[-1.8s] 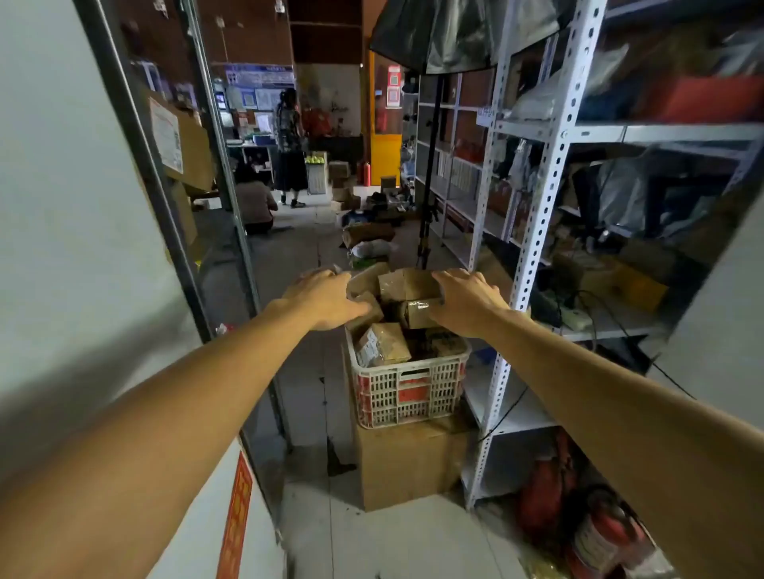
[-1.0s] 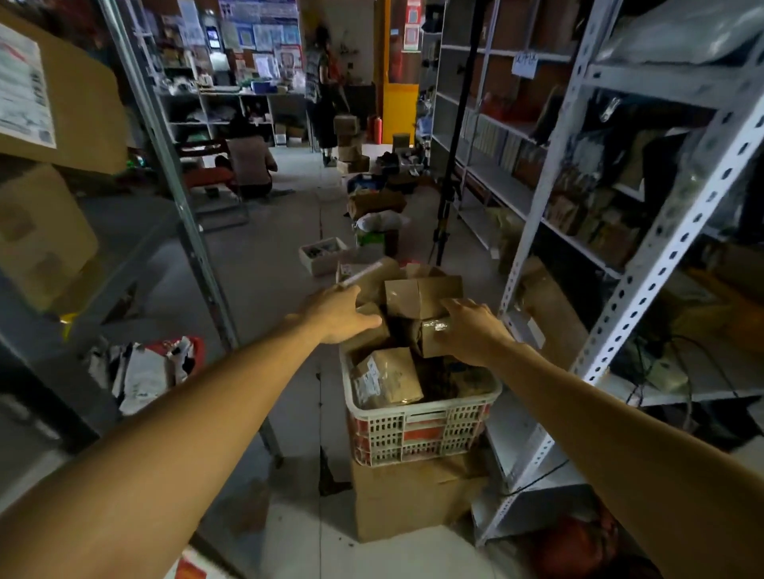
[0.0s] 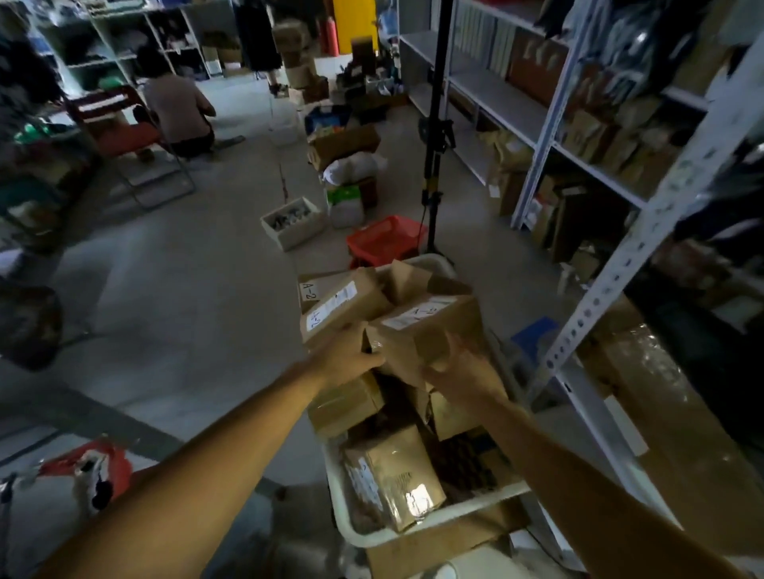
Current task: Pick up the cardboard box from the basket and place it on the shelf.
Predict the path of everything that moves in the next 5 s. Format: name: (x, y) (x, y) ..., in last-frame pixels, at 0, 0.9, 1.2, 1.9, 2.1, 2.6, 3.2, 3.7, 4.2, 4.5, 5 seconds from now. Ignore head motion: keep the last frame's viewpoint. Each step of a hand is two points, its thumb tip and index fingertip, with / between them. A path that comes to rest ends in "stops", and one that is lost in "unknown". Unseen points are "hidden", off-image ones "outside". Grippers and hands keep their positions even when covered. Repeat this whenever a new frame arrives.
cardboard box with A-2 sticker mid-label: (424, 334) (432, 343) (493, 451) hidden hidden hidden hidden hidden hidden hidden hidden
left hand: (383, 358)/(369, 343) (396, 392)/(393, 316) (440, 528)/(451, 406) unknown
right hand: (415, 363)/(439, 334) (399, 401)/(469, 354) (438, 540)/(529, 486) unknown

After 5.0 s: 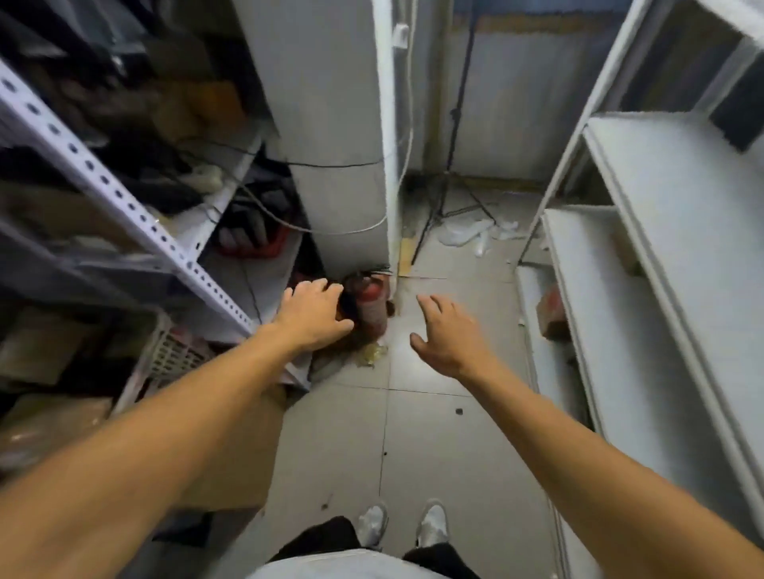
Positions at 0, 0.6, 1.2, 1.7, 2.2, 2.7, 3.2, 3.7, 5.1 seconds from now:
cardboard box with A-2 sticker below label: outside outside outside outside outside outside outside outside (722, 462)
left hand: (353, 322)/(339, 289) (37, 470)/outside outside outside outside outside outside outside (675, 446)/(736, 384)
right hand: (410, 334)/(418, 296) (115, 419)/(83, 372) outside outside outside outside outside outside (670, 472)/outside

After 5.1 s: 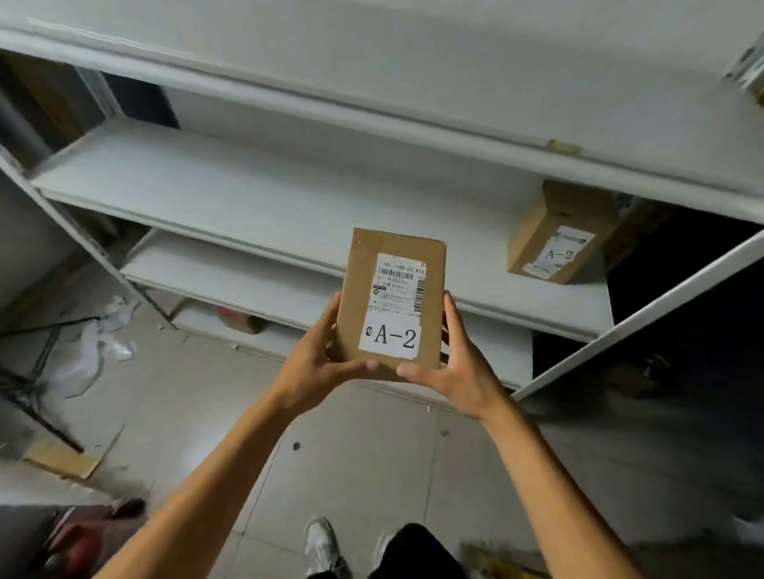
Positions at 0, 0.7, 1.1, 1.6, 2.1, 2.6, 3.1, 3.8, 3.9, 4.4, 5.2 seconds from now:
cardboard box with A-2 sticker below label: (392, 306) (494, 225) (507, 215) (505, 221) stops
left hand: (383, 365)/(352, 291) (465, 265)/(458, 213) (473, 252)/(465, 209) (475, 257)/(471, 217) (436, 282)/(426, 248) (156, 507)/(96, 474) unknown
right hand: (397, 370)/(439, 287) (494, 270)/(535, 230) (489, 276)/(517, 242) (492, 275)/(514, 245) (471, 280)/(479, 253) (229, 431)/(215, 384) outside unknown

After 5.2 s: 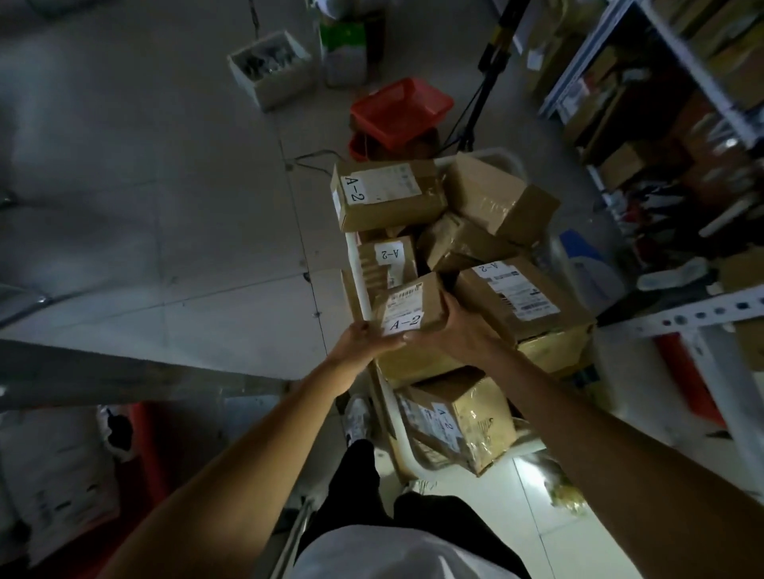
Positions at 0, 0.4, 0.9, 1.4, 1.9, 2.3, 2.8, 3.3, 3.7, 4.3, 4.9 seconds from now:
worn small cardboard box labeled A-2: (412, 322) (413, 322) (535, 407) outside outside hidden hidden hidden hidden hidden hidden
left hand: (407, 347)/(395, 336) (415, 364)/(381, 323) (515, 491)/(514, 379) outside outside unknown
right hand: (398, 331)/(436, 284) (414, 357)/(440, 307) (524, 510)/(575, 411) outside outside unknown

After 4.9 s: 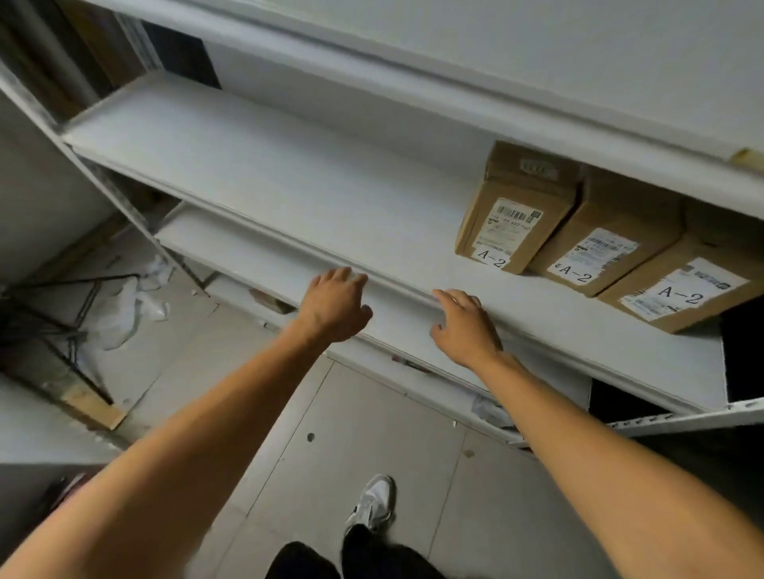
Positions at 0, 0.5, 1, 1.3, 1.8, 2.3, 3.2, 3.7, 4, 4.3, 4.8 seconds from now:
left hand: (369, 306)/(364, 272) outside unknown
right hand: (436, 323)/(437, 290) outside/(103, 536) unknown

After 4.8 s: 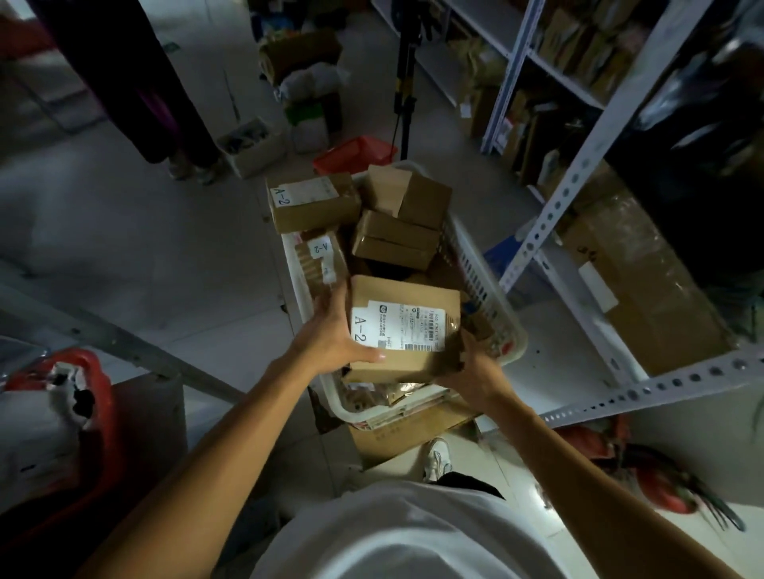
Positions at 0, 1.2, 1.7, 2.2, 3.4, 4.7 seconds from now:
cardboard box with torn corner labeled A-2: (402, 330) (474, 301) (581, 443) outside hidden hidden
left hand: (381, 356)/(347, 275) (457, 364)/(441, 287) (547, 539)/(556, 418) outside unknown
right hand: (436, 376)/(450, 336) (464, 365)/(516, 308) (553, 541)/(635, 490) unknown

